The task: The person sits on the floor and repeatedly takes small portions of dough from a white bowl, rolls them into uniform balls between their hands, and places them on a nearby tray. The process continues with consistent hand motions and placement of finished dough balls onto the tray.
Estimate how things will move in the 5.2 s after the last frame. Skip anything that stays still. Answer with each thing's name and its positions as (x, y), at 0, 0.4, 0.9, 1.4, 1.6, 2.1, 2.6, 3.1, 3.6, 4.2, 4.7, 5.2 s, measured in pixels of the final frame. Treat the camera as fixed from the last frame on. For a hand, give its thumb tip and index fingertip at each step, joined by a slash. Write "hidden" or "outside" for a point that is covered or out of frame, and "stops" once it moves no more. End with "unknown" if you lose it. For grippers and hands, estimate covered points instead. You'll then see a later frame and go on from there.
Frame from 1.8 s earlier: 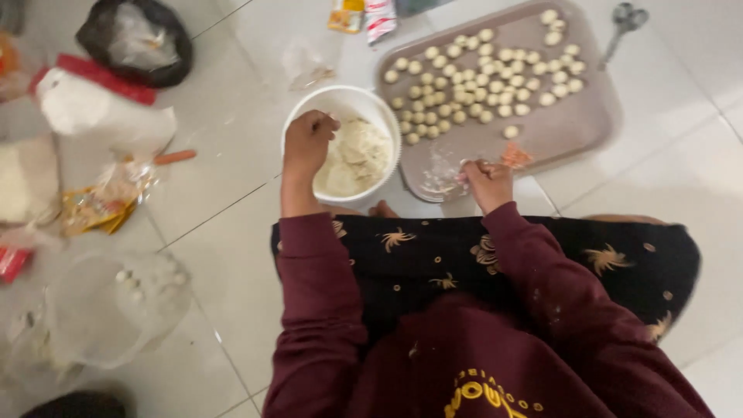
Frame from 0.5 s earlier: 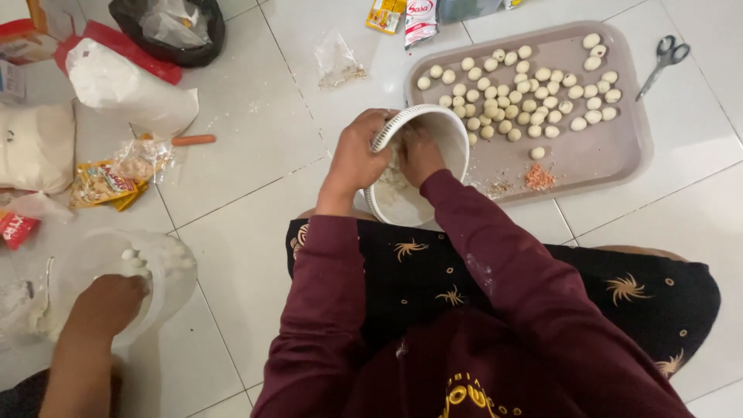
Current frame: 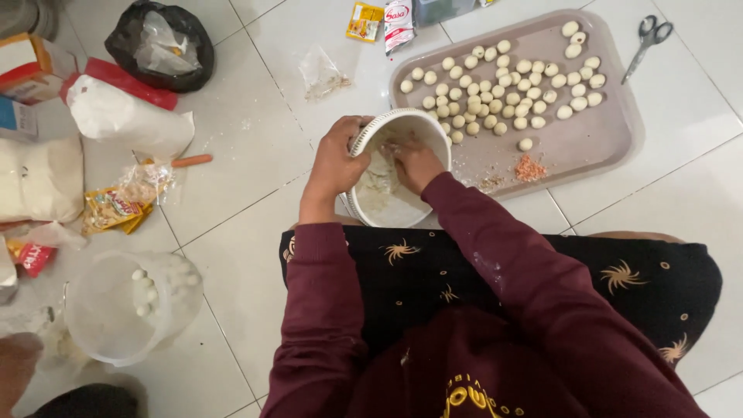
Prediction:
white plastic bowl: (397, 170) (400, 167) (394, 164) (372, 158) (374, 162) (368, 155) (364, 151) (367, 161) stops
large lump of dough: (377, 176) (379, 179) (385, 156) (384, 159) (384, 159) (384, 159) (384, 159) (384, 159) (384, 159) (377, 167) (378, 172) (377, 173)
left hand: (364, 154)/(364, 147) (359, 156)/(362, 147) (347, 154)/(346, 143) (234, 117)/(213, 111) (137, 124)/(89, 101) (113, 133)/(121, 115) (114, 87)/(101, 72) (374, 134)/(387, 140) (385, 167)/(380, 151) (366, 169)/(365, 158) (362, 164)/(359, 153) (363, 163)/(359, 152)
right hand: (391, 158)/(385, 151) (376, 148)/(372, 142) (395, 181)/(391, 175) (373, 197)/(386, 195) (378, 194)/(391, 199) (374, 188)/(383, 191) (373, 181)/(377, 183) (368, 147)/(364, 156) (389, 152)/(391, 153) (393, 151)/(392, 157) stops

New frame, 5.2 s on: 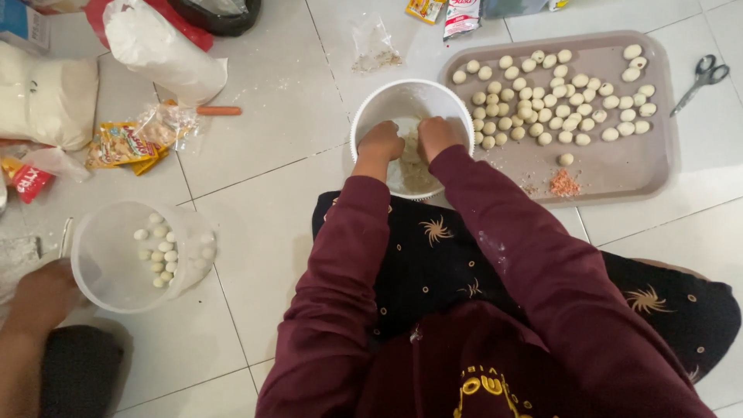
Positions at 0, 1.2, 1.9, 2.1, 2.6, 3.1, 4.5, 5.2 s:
large lump of dough: (412, 156) (420, 156) (417, 160) (416, 162) (415, 159) (423, 156) (441, 155) (441, 155)
left hand: (399, 143)/(394, 131) (404, 141)/(394, 130) (406, 141)/(394, 130) (406, 141)/(394, 130) (405, 142)/(394, 130) (402, 137)/(396, 126) (525, 186)/(523, 178) (521, 181)/(522, 176)
right hand: (430, 138)/(429, 144) (435, 132)/(437, 133) (428, 148)/(428, 144) (428, 152)/(426, 149) (434, 151)/(428, 145) (437, 137)/(436, 120) (539, 194)/(545, 182) (550, 190)/(566, 181)

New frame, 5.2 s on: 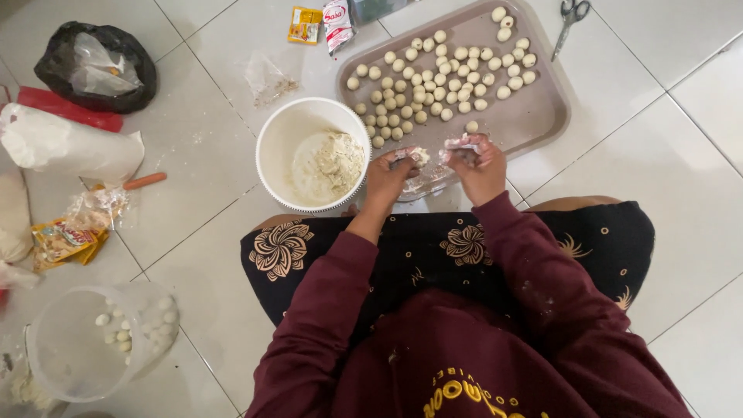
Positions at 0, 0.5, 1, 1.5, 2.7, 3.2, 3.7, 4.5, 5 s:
small dough ball: (419, 156) (427, 159) (429, 160) (430, 158) (422, 156) (419, 154) (432, 153) (434, 152) (425, 149)
left hand: (414, 161)/(416, 156) (431, 172)/(420, 148) (424, 163)/(422, 155) (423, 159)/(424, 157) (413, 158)/(408, 156) (416, 157)/(417, 153) (426, 159)/(426, 151) (429, 159)/(428, 149) (418, 148)/(415, 145)
right hand: (443, 161)/(454, 148) (437, 160)/(450, 145) (443, 156)/(456, 136) (441, 158)/(452, 137) (459, 152)/(472, 133) (432, 163)/(431, 149) (434, 163)/(446, 142) (446, 152)/(457, 141) (503, 150)/(503, 133)

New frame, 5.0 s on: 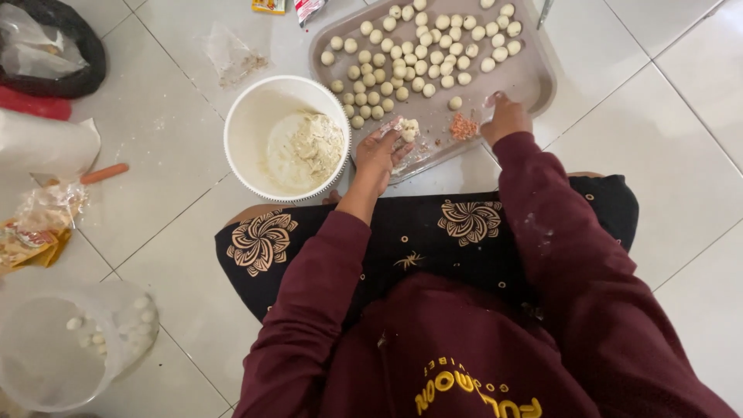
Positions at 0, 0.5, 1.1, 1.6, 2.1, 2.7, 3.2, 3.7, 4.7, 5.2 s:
left hand: (400, 128)/(397, 124) (399, 131)/(396, 126) (405, 138)/(405, 129) (410, 138)/(410, 127) (404, 129)/(405, 129) (416, 142)/(418, 131) (407, 136)/(409, 125) (403, 133)/(411, 128) (410, 130)/(413, 134) (411, 132)/(412, 136)
right hand: (488, 126)/(488, 108) (487, 123)/(485, 111) (421, 128)/(421, 111) (422, 134)/(429, 111) (421, 140)/(431, 120) (420, 140)/(426, 137) (422, 138)/(427, 133) (418, 139)/(423, 135) (420, 134)/(428, 134) (422, 130)/(424, 126)

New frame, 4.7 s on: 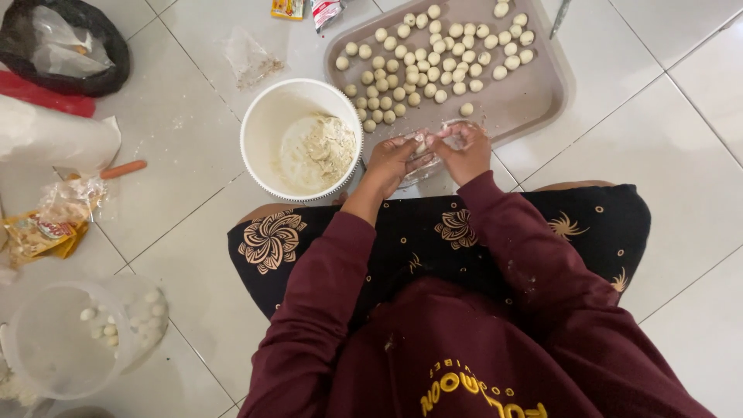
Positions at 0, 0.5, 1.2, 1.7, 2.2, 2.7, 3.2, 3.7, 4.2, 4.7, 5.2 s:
left hand: (421, 136)/(424, 140) (422, 138)/(423, 142) (417, 138)/(423, 133) (423, 136)/(427, 139) (427, 142)/(431, 143) (428, 142)/(431, 140) (429, 144)/(428, 137) (419, 138)/(421, 136) (417, 133)/(419, 137) (409, 126)/(411, 144) (387, 119)/(383, 114)
right hand: (430, 140)/(438, 140) (433, 136)/(435, 133) (429, 138)/(430, 132) (426, 141)/(432, 139) (437, 135)/(441, 135) (440, 137)/(445, 137) (443, 136)/(442, 144) (430, 147)/(428, 142) (437, 139)/(429, 126) (418, 152)/(420, 140) (416, 155)/(414, 150)

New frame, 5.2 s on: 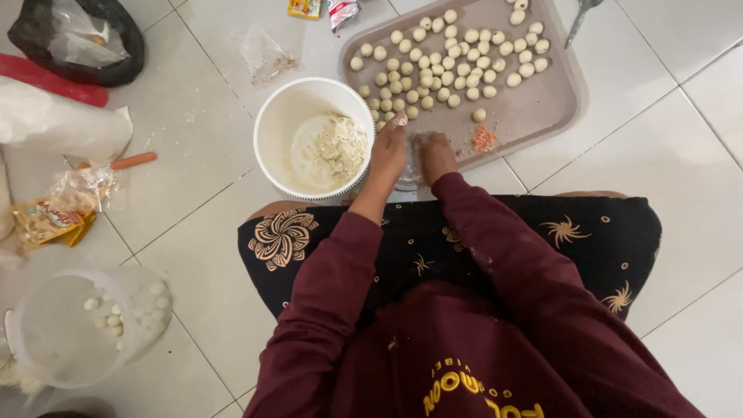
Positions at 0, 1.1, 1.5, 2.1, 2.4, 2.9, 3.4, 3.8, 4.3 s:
left hand: (403, 120)/(398, 115) (428, 139)/(434, 140) (422, 131)/(425, 135) (421, 121)/(436, 130) (411, 111)/(440, 132) (392, 115)/(438, 120) (401, 118)/(441, 121) (411, 124)/(453, 129) (418, 126)/(455, 131)
right hand: (426, 157)/(424, 152) (433, 134)/(434, 130) (432, 153)/(429, 133) (432, 147)/(428, 132) (412, 181)/(421, 131) (414, 203)/(420, 152) (416, 182)/(423, 137) (447, 149)/(453, 156) (443, 145)/(455, 151)

